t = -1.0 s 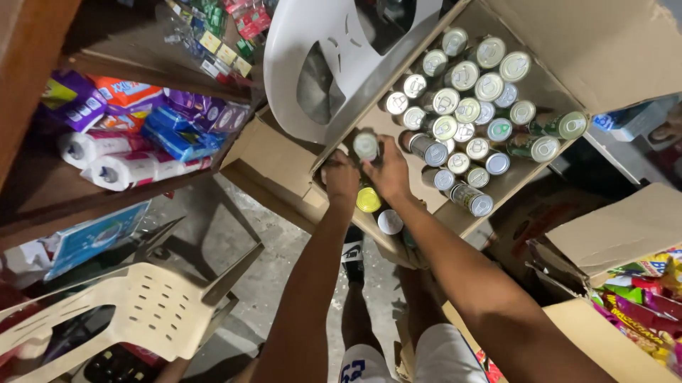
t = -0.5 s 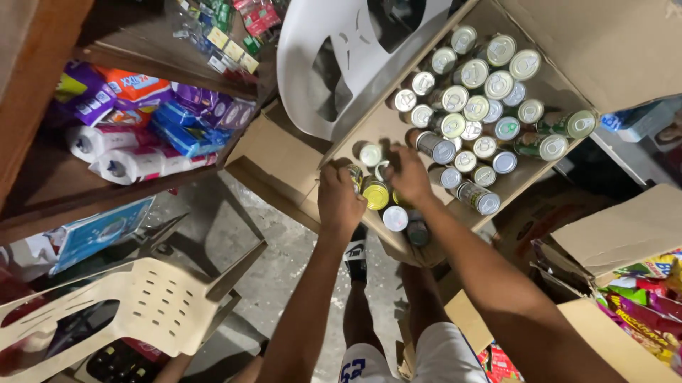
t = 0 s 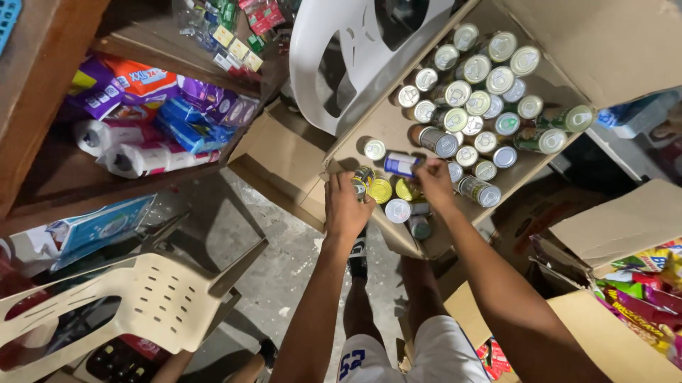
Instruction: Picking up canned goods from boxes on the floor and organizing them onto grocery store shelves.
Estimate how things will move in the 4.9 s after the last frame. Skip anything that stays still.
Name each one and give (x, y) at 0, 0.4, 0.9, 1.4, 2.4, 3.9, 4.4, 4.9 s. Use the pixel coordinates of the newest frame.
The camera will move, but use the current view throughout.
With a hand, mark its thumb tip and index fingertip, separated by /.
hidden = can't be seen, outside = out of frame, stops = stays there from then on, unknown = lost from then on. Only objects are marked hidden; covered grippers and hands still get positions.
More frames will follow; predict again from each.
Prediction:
yellow and black sardine can: (359, 184) (362, 188) (368, 189) (375, 188) (429, 179) (425, 180) (427, 172) (489, 194)
yellow and black sardine can: hidden hidden hidden hidden hidden (459, 168) (467, 167) (501, 242)
blue and white can: (401, 164) (410, 172) (418, 172) (425, 173) (425, 173) (425, 173) (425, 173) hidden
small bottle with yellow label: (409, 190) (409, 190) (425, 173) (441, 156) (433, 187) (253, 168) stops
left hand: (367, 197)/(350, 172) (372, 197)/(355, 173) (374, 201)/(361, 175) (380, 201)/(370, 173) (440, 184)/(425, 159) (432, 194)/(426, 164) (437, 185)/(424, 157) (495, 186)/(494, 154)
right hand: (416, 168)/(423, 160) (424, 172)/(436, 173) (438, 166)/(443, 162) (439, 154)/(460, 164) (481, 170)/(469, 165) (467, 172)/(465, 170) (477, 184)/(478, 159) (527, 236)/(513, 210)

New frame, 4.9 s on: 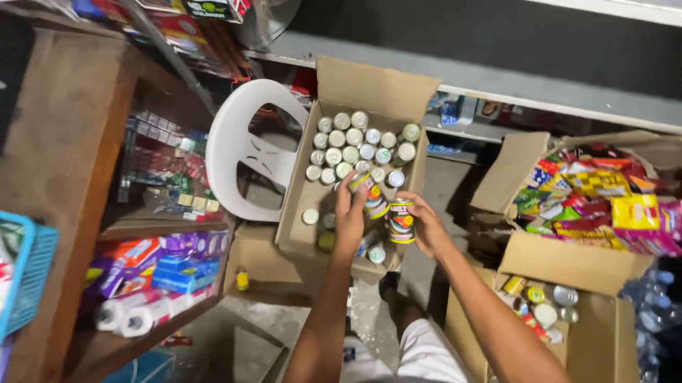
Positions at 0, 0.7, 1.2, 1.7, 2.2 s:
yellow and black sardine can: (369, 196) (461, 227) (522, 282) (667, 378) outside
yellow and black sardine can: (402, 220) (459, 283) (486, 330) outside outside
left hand: (365, 189)/(358, 172) (461, 220)/(459, 190) (535, 282)/(527, 239) outside/(645, 368) outside
right hand: (411, 207)/(397, 197) (480, 256)/(450, 241) (526, 306)/(492, 286) outside/(604, 364) outside

